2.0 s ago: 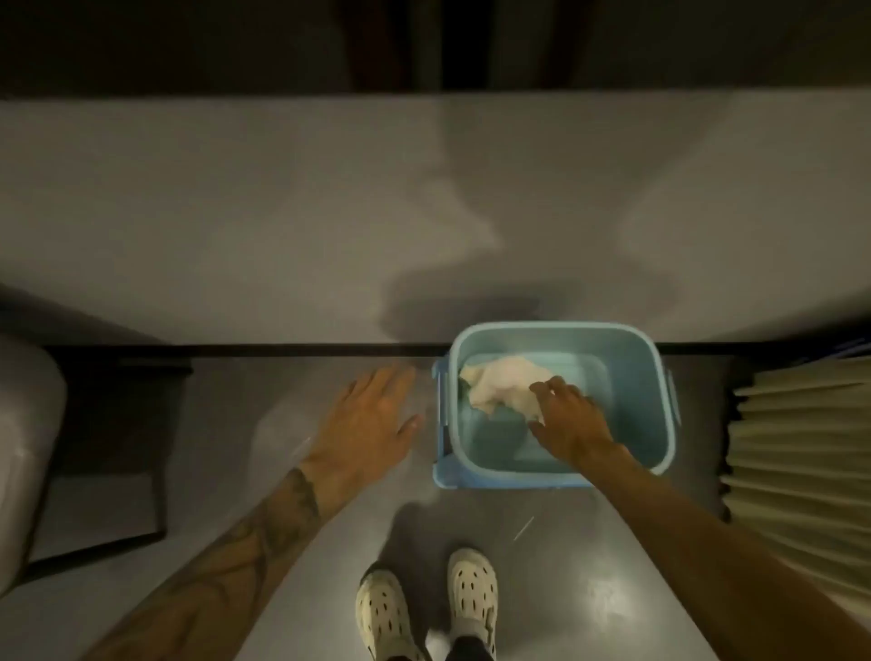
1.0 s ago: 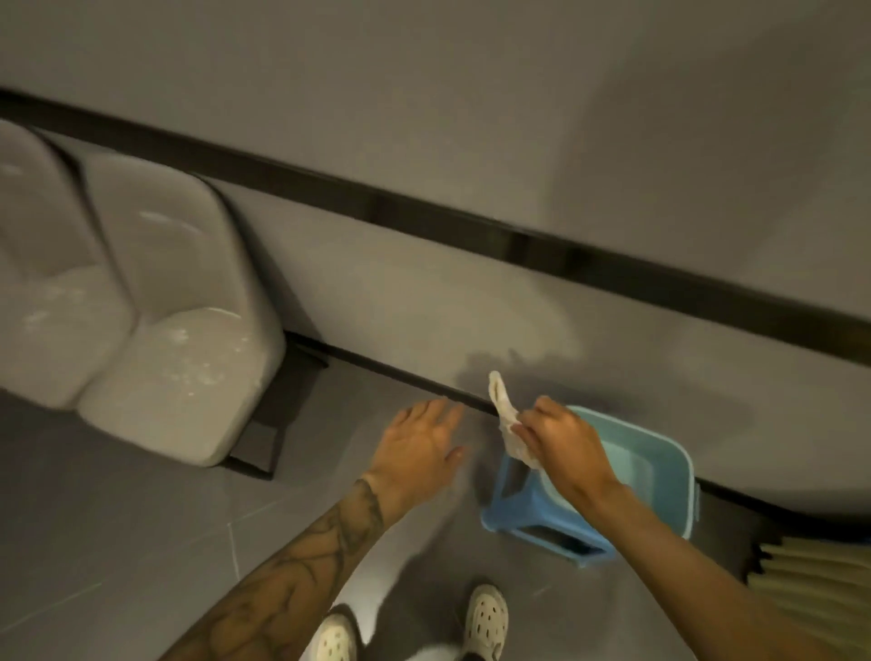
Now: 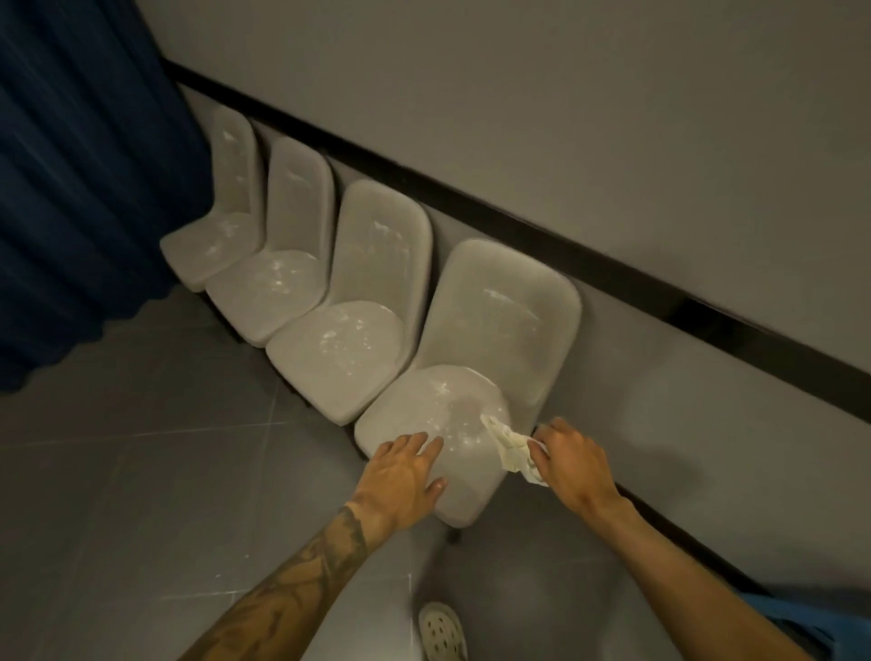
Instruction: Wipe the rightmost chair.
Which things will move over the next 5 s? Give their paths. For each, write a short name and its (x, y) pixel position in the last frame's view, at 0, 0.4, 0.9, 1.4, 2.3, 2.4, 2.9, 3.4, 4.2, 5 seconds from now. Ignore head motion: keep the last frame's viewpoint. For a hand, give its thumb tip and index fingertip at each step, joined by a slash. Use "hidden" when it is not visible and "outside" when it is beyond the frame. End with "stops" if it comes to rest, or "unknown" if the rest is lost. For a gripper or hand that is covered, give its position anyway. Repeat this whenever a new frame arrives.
white rag: (514, 451) (475, 385) (453, 440) (466, 434) (482, 422) (470, 429) (465, 431) (486, 417) (467, 445) (456, 455)
left hand: (445, 474)/(439, 430) (411, 431)/(411, 402) (404, 443)/(408, 420) (398, 430)/(395, 412) stops
right hand: (532, 437)/(539, 445) (489, 391)/(496, 400) (457, 444)/(462, 437) (466, 423)/(476, 409) (474, 414)/(488, 402) (462, 422)/(473, 408) (459, 424)/(469, 409) (484, 409)/(497, 399) (463, 436)/(474, 421) (453, 445)/(466, 431)

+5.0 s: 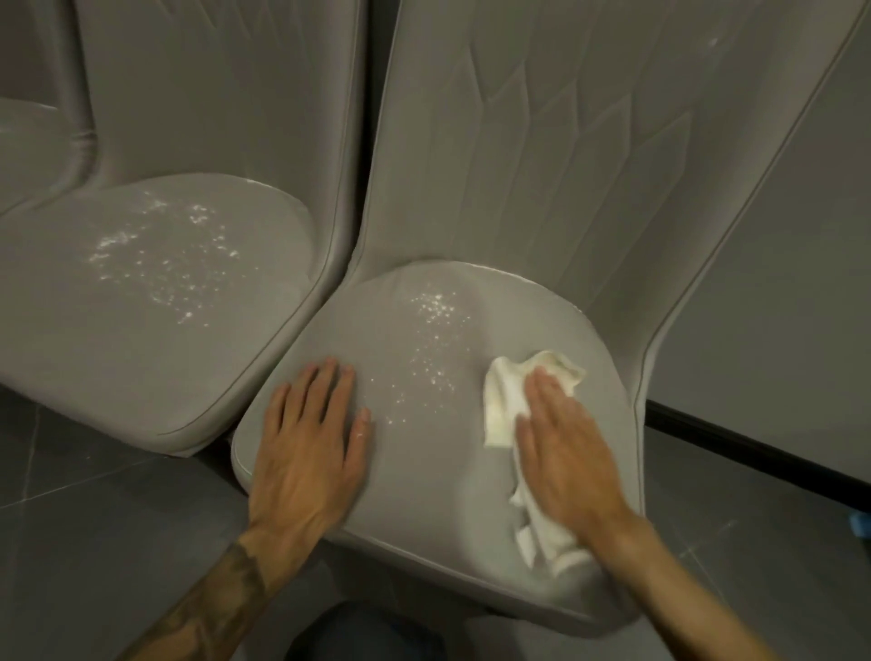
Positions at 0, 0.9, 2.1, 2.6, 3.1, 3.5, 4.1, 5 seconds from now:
white rag: (533, 443) (521, 374) (395, 355) (439, 338) (433, 326) (414, 333) (327, 385) (330, 486)
left hand: (361, 413)/(343, 375) (308, 393)/(288, 360) (272, 367)/(258, 332) (266, 367)/(259, 331) (262, 367)/(259, 332) (263, 367)/(259, 333) (250, 366)/(256, 331) (239, 362)/(253, 333)
right hand: (523, 419)/(533, 378) (514, 359)/(521, 329) (381, 339)/(382, 303) (428, 325)/(430, 291) (423, 313)/(430, 282) (403, 321)/(407, 289) (301, 380)/(297, 336) (305, 473)/(297, 416)

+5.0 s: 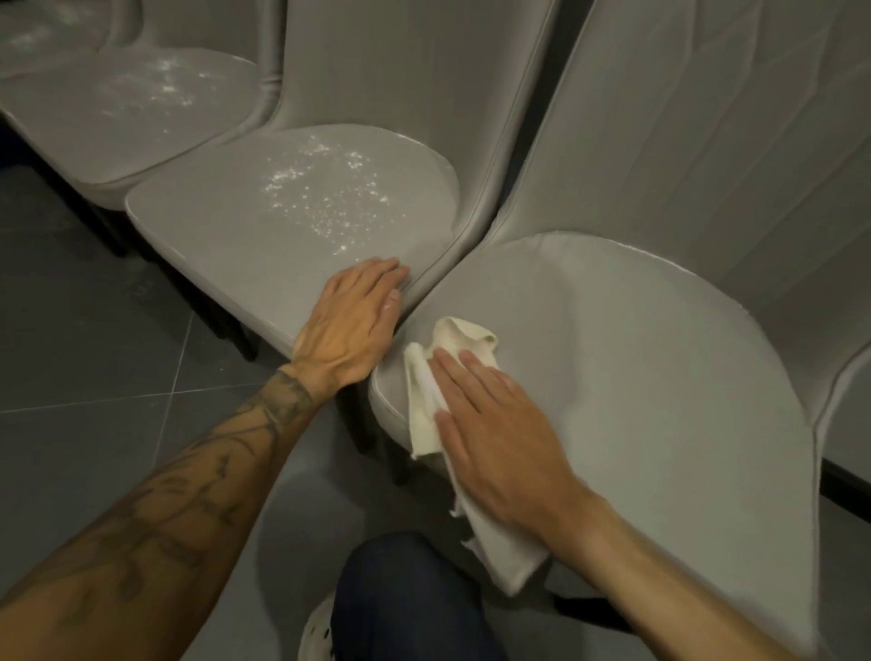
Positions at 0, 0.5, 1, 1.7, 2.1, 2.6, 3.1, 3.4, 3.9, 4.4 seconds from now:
white rag: (463, 429) (428, 397) (557, 454) (673, 481) (718, 376) (699, 337) (607, 286) (653, 301) (570, 269) (544, 278)
left hand: (391, 294)/(399, 273) (390, 294)/(399, 275) (394, 296)/(400, 276) (405, 305)/(404, 278) (420, 293)/(414, 269) (440, 301)/(434, 279) stops
right hand: (443, 410)/(439, 355) (403, 385)/(428, 334) (523, 461)/(548, 405) (653, 460)/(676, 421) (711, 345)/(740, 333) (712, 309)/(725, 309) (610, 257)/(633, 250) (665, 276)/(680, 283) (575, 243)/(589, 246) (547, 246)/(555, 243)

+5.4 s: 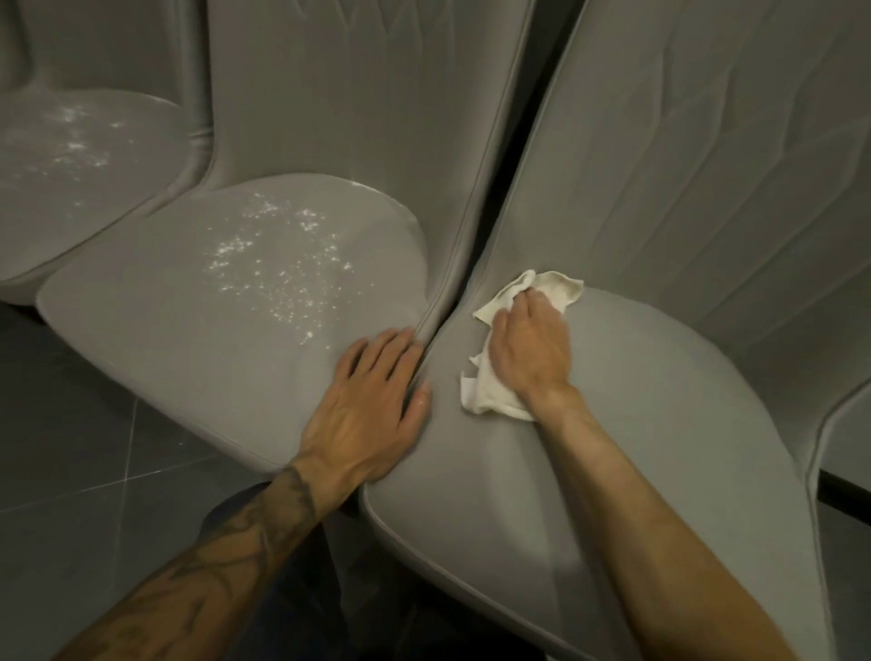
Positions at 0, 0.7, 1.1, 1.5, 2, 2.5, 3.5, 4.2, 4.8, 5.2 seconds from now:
white rag: (512, 338) (499, 352) (549, 352) (724, 280) outside outside outside (826, 114) (788, 201) (737, 239)
left hand: (421, 384)/(413, 347) (406, 388)/(410, 348) (410, 390)/(411, 351) (501, 289)/(487, 251) (635, 46)/outside (643, 25)/outside (639, 34)/outside (636, 36)/outside (597, 116)/(609, 33) (588, 125)/(600, 48)
right hand: (513, 308)/(522, 304) (492, 325)/(502, 300) (557, 328)/(563, 299) (835, 264)/(798, 265) outside outside outside (779, 118)/(865, 31) (763, 196)/(825, 132) (719, 240)/(758, 183)

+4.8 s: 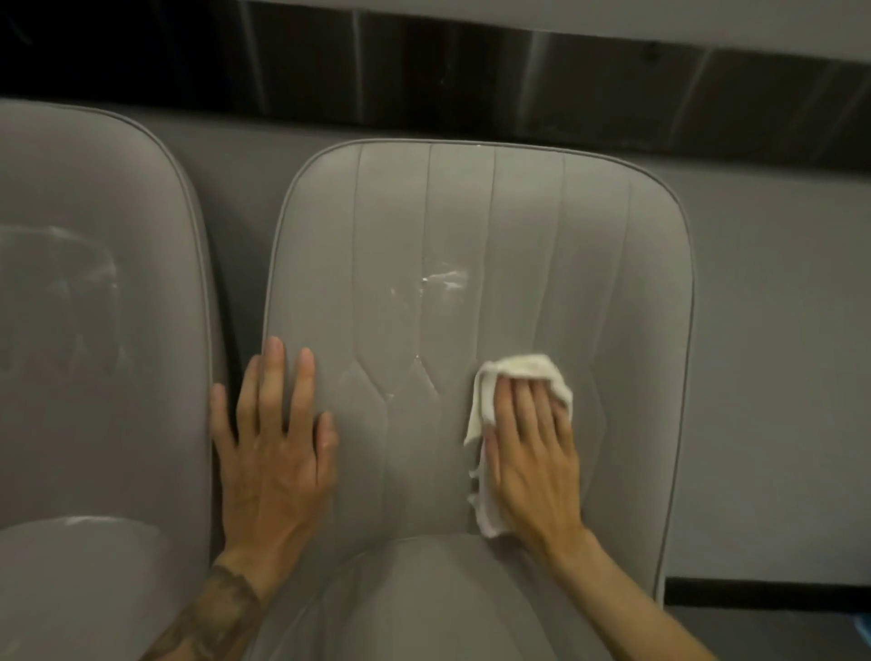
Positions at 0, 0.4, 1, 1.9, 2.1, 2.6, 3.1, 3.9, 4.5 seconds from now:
white rag: (514, 429) (498, 462) (520, 371) (500, 396) (506, 343) (489, 374) (453, 339) (448, 252) (395, 387)
left hand: (318, 413)/(294, 353) (314, 420)/(293, 364) (312, 422)/(291, 364) (314, 420)/(291, 361) (314, 419)/(292, 362) (314, 419)/(292, 363) (313, 420)/(292, 362) (313, 428)/(295, 368) (306, 440)/(296, 378)
right hand: (496, 426)/(509, 373) (488, 463)/(489, 413) (498, 367)/(529, 312) (479, 385)/(501, 332) (483, 340)/(519, 287) (468, 368)/(498, 314) (428, 338)/(443, 279) (424, 243)/(445, 177) (374, 392)/(378, 333)

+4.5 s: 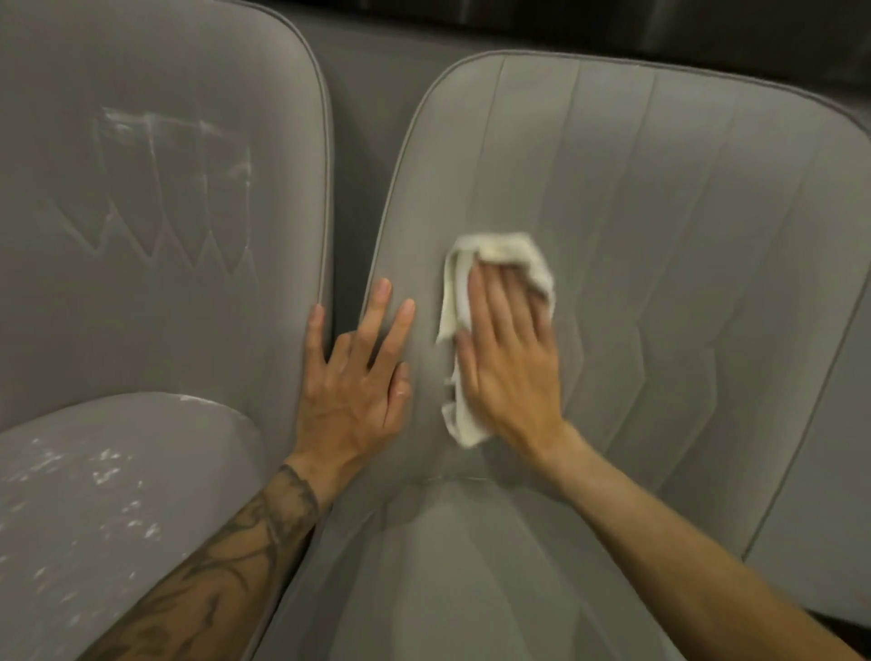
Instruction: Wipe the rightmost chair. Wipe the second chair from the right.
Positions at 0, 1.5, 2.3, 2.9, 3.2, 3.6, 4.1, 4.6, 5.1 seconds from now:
white rag: (491, 324) (394, 460) (348, 522) (108, 593) (158, 521) (186, 532) (199, 504) (188, 517) outside
left hand: (398, 360)/(398, 299) (341, 476)/(347, 415) (252, 610)/(269, 530) outside outside outside outside outside outside
right hand: (468, 326)/(485, 266) (394, 479)/(369, 444) (363, 528)/(333, 497) (79, 633)/(114, 556) (119, 548)/(162, 480) (161, 551)/(196, 491) (173, 509)/(226, 462) (157, 535)/(202, 473) outside/(17, 650)

